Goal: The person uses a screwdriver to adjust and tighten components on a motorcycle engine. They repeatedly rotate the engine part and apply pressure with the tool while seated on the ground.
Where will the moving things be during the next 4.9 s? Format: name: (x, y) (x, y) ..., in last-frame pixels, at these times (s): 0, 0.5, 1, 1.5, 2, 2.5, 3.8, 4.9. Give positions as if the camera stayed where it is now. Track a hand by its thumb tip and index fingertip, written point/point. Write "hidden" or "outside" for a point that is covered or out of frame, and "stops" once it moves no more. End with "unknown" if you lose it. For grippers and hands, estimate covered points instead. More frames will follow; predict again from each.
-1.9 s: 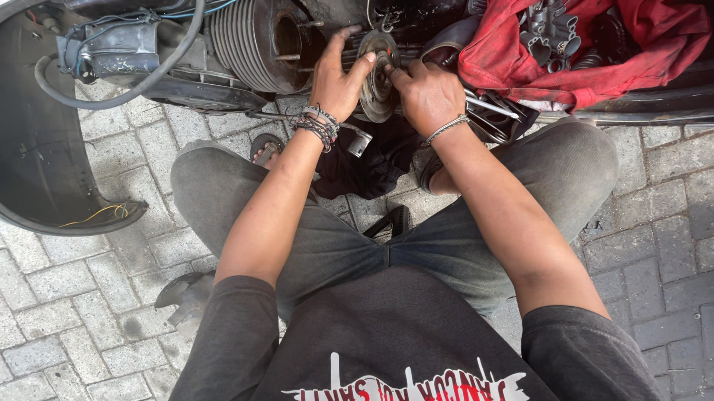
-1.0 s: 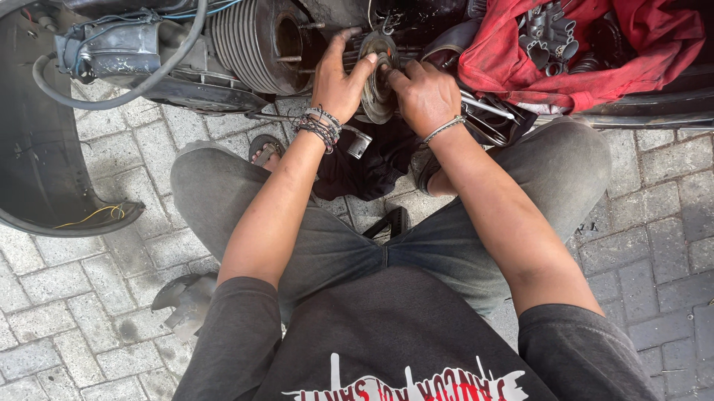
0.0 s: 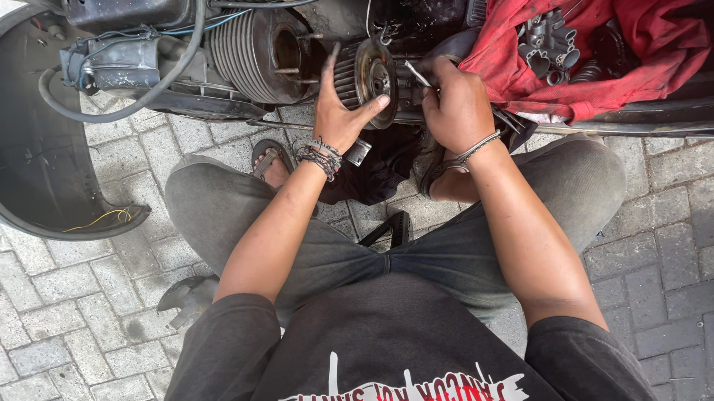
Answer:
round finned metal cylinder head: (366, 80) (381, 97) (393, 127) (378, 97) (378, 88) stops
thin metal screwdriver: (421, 77) (457, 60) (476, 47) (421, 109) (403, 109) (491, 125) stops
left hand: (386, 98)/(336, 46) (397, 130)/(374, 57) (401, 145)/(384, 90) (388, 84)/(366, 68) (396, 78)/(369, 58) (394, 75)/(360, 57) (386, 71)/(360, 58) (386, 70)/(359, 57)
right hand: (432, 93)/(422, 69) (465, 82)/(455, 51) (479, 68)/(478, 39) (436, 121)/(419, 100) (414, 116)/(411, 106) (419, 110)/(410, 101) (412, 117)/(399, 104) (413, 110)/(400, 95)

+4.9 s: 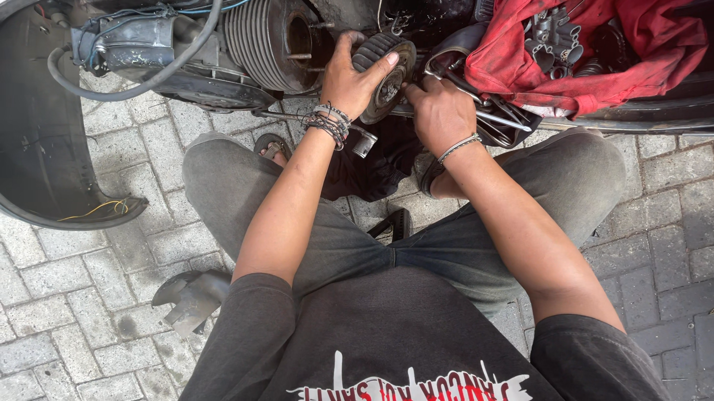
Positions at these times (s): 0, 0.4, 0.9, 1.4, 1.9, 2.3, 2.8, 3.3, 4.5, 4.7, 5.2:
thin metal screwdriver: (492, 118) (491, 110) (488, 142) (401, 99) (394, 91) (481, 152) (484, 152) (482, 152) (475, 141) (486, 137) (483, 137)
left hand: (394, 58)/(367, 45) (395, 59)/(369, 46) (392, 81)/(362, 45) (372, 58)/(369, 44) (368, 49)/(368, 47) stops
right hand: (418, 100)/(406, 86) (417, 97)/(403, 84) (427, 112)/(409, 88) (428, 124)/(405, 98) (420, 116)/(402, 93) (420, 114)/(400, 91) (422, 114)/(402, 91) (421, 116)/(403, 88) (414, 111)/(392, 87) (420, 113)/(399, 87) (415, 108)/(396, 82)

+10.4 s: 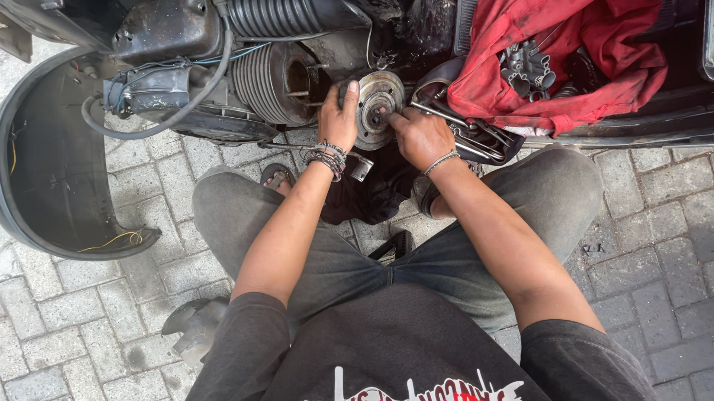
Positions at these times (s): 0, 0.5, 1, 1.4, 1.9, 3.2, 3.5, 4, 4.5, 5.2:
thin metal screwdriver: (470, 151) (468, 149) (468, 146) (466, 147) (399, 127) (481, 156) (485, 139) (488, 142) (482, 135) (485, 135)
left hand: (352, 82)/(350, 83) (351, 80)/(350, 83) (352, 80)/(350, 83) (351, 80)/(350, 83) (367, 89)/(359, 89) (352, 77)/(358, 78) stops
right hand: (396, 126)/(389, 122) (394, 125)/(384, 121) (393, 124)/(383, 119) (391, 125)/(384, 121) (411, 136)/(407, 123) (412, 139)/(392, 121) (415, 135)/(391, 120) (416, 136)/(394, 120) (406, 134)/(386, 118) (410, 135)/(390, 118)

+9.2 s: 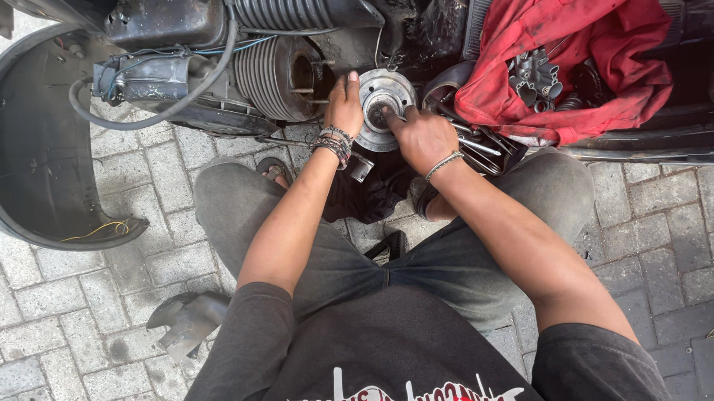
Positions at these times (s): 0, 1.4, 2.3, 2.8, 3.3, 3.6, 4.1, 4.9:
thin metal screwdriver: (476, 145) (478, 126) (478, 133) (479, 128) (480, 125) (479, 125) (480, 121) (431, 75)
left hand: (351, 72)/(358, 80) (356, 69)/(351, 72) (355, 67)/(350, 72) (355, 68)/(350, 73) (356, 69)/(350, 75) (356, 68)/(350, 74) (356, 70)/(353, 75) (370, 94)/(367, 76)
right hand: (403, 130)/(387, 109) (392, 133)/(388, 121) (393, 133)/(388, 121) (392, 134)/(388, 119) (395, 129)/(388, 116) (395, 133)/(388, 117) (394, 128)/(388, 120) (440, 92)/(429, 69)

